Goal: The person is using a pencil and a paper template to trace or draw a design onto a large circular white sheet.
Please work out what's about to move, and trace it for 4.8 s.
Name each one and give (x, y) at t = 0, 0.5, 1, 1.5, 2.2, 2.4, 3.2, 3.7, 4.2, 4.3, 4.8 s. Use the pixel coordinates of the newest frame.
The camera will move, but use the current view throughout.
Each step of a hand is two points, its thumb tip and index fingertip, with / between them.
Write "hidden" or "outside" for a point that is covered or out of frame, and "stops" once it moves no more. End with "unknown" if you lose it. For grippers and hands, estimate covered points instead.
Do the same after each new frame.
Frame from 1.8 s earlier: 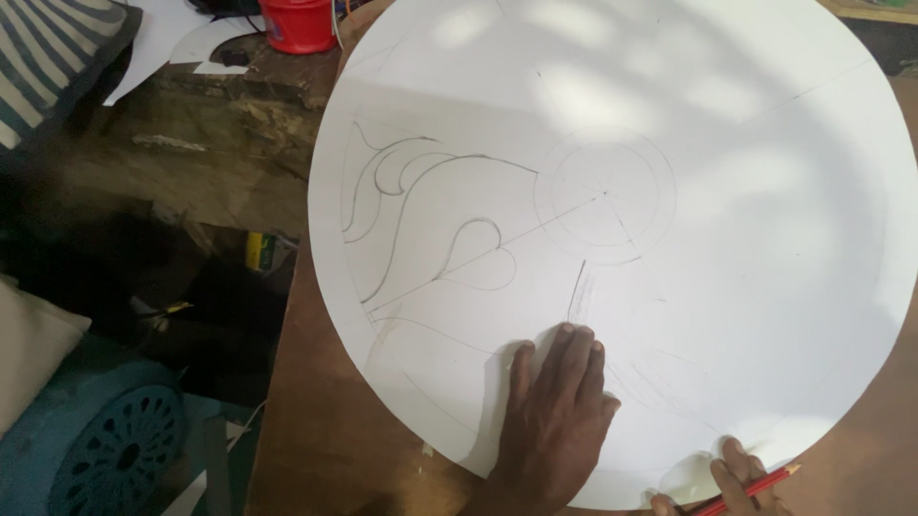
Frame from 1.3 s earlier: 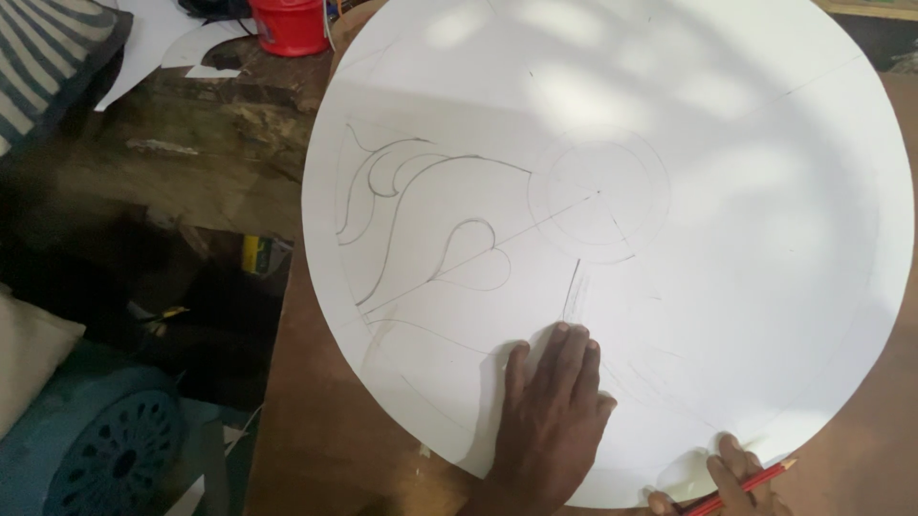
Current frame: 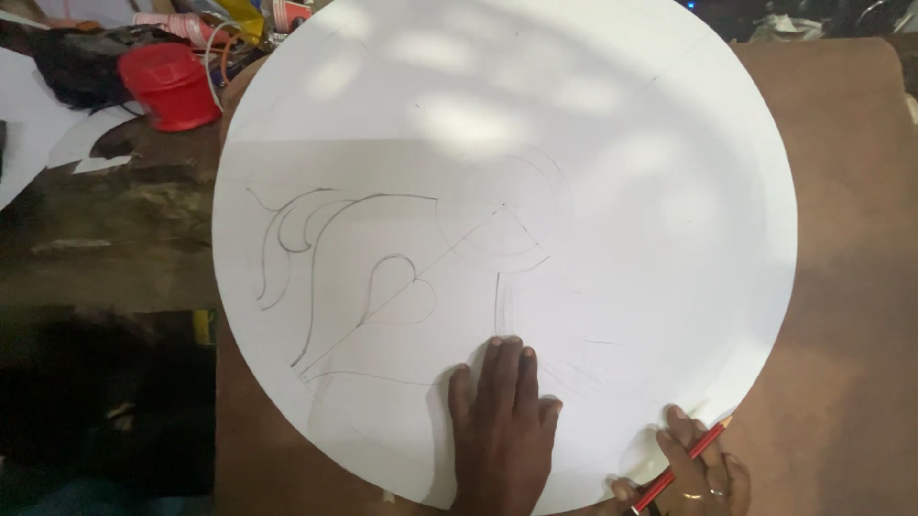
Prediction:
red pencil with black end: (680, 466) (659, 487) (673, 489) (687, 511) (557, 464) (538, 428) (506, 413) (498, 394) (494, 381) stops
left hand: (558, 410)/(525, 355) (546, 412)/(520, 367) (529, 360)/(544, 349) (546, 332)/(537, 342) (536, 323)/(541, 329) (545, 333)/(534, 332) (546, 327)/(535, 332) (556, 328)/(540, 330) (558, 337)/(545, 336) stops
right hand: (629, 465)/(669, 442) (618, 494)/(662, 450) (618, 502)/(666, 454) outside/(668, 484) (521, 467)/(508, 429) (512, 411)/(503, 390) (491, 395)/(491, 358) (487, 376)/(495, 371) (489, 369)/(499, 370) (487, 365)/(499, 365) (490, 377)/(494, 373)

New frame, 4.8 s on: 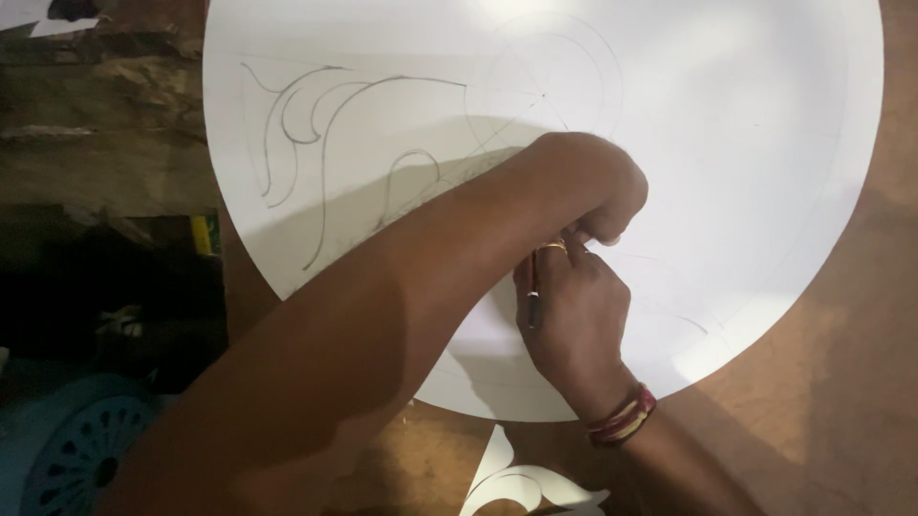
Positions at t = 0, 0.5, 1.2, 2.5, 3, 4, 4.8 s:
red pencil with black end: (534, 275) (545, 326) (571, 337) (724, 372) (872, 388) (774, 381) (744, 421)
left hand: (600, 235)/(581, 237) (602, 237)/(575, 240) (578, 240)/(580, 234) (566, 244)/(571, 253) (556, 247)/(558, 263) (577, 275)/(587, 262) (561, 271)/(608, 266)
right hand: (528, 269)/(534, 265) (534, 299)/(535, 263) (555, 325)/(550, 282) (689, 364)/(664, 347) (804, 362)/(773, 343) (728, 366)/(756, 349) (714, 405)/(739, 390)

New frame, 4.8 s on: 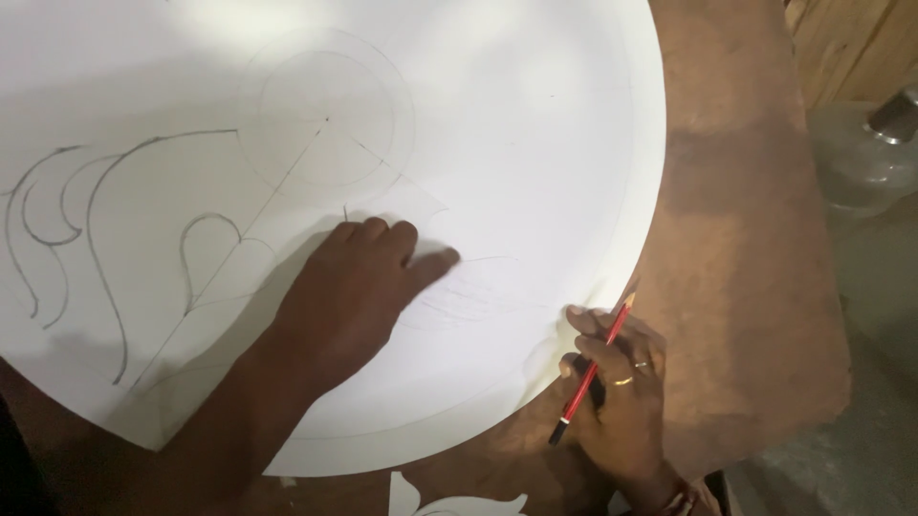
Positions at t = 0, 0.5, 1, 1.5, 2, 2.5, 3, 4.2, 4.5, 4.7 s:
red pencil with black end: (592, 368) (589, 366) (589, 361) (591, 362) (591, 395) (612, 346) (636, 332) (665, 335) (616, 323) (559, 320)
left hand: (388, 277)/(436, 258) (401, 289)/(462, 274) (408, 290)/(462, 276) (412, 290)/(464, 277) (420, 285)/(464, 279) (419, 291)/(465, 282) (418, 289)/(466, 283) (415, 288)/(461, 282) stops
right hand: (569, 360)/(581, 341) (561, 365)/(576, 342) (560, 365)/(576, 339) (562, 364)/(577, 338) (555, 390)/(537, 362) (572, 342)/(560, 326) (594, 330)/(586, 319) (623, 329)/(615, 323) (573, 319)/(565, 311) (520, 321)/(513, 315)

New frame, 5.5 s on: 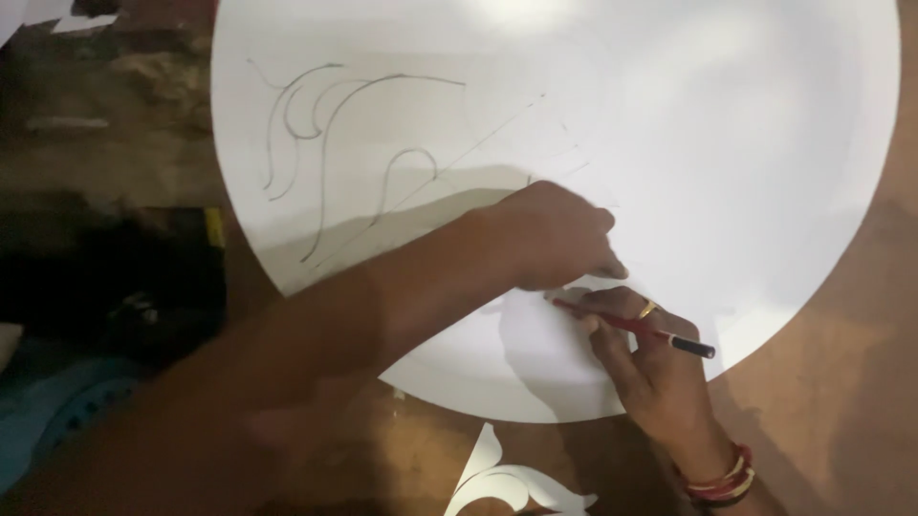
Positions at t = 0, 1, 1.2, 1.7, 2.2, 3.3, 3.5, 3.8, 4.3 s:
red pencil with black end: (631, 327) (570, 323) (599, 335) (553, 319) (556, 323) (804, 392) (803, 393) (800, 369) (724, 354)
left hand: (594, 265)/(618, 275) (568, 238)/(615, 265) (564, 233)/(617, 265) (570, 234)/(618, 265) (574, 240)/(620, 264) (559, 244)/(617, 276) (552, 248)/(612, 274) (578, 262)/(620, 274) (574, 285)/(610, 248)
right hand: (596, 323)/(577, 304) (548, 307)/(545, 278) (570, 322)/(565, 295) (538, 304)/(532, 268) (540, 308)/(534, 268) (752, 376)/(743, 355) (754, 380)/(741, 359) (770, 358)/(764, 322) (688, 349)/(710, 313)

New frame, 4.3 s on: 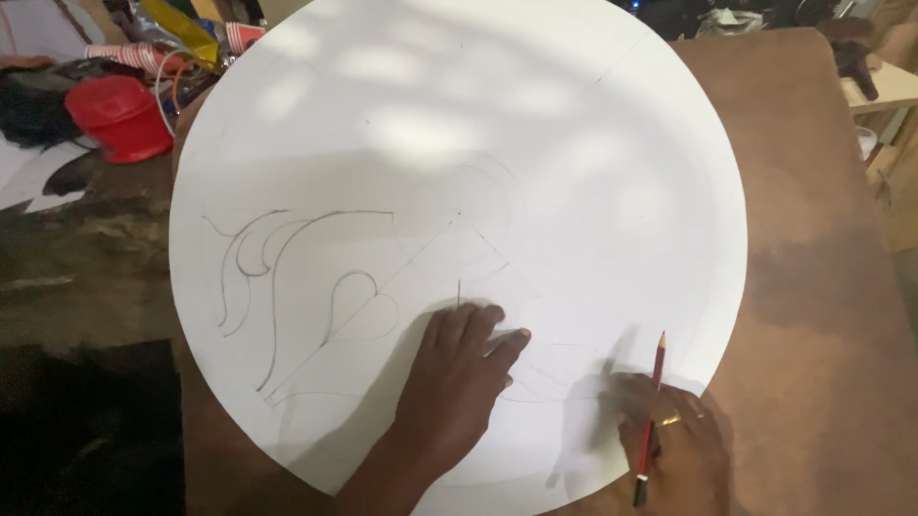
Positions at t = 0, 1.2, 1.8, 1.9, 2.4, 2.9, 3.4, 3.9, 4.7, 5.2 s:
red pencil with black end: (650, 419) (583, 325) (610, 340) (631, 347) (674, 357) (678, 360) (669, 359) (591, 323) (614, 306) (591, 322)
left hand: (502, 377)/(526, 338) (514, 392)/(500, 325) stops
right hand: (621, 419)/(629, 381) (548, 319)/(546, 309) (570, 348)/(555, 336) (591, 352)/(575, 344) (632, 356)/(618, 348) (638, 359)/(620, 352) (631, 354)/(616, 349) (565, 338)/(546, 322) (576, 303)/(566, 303) (560, 326)/(549, 313)

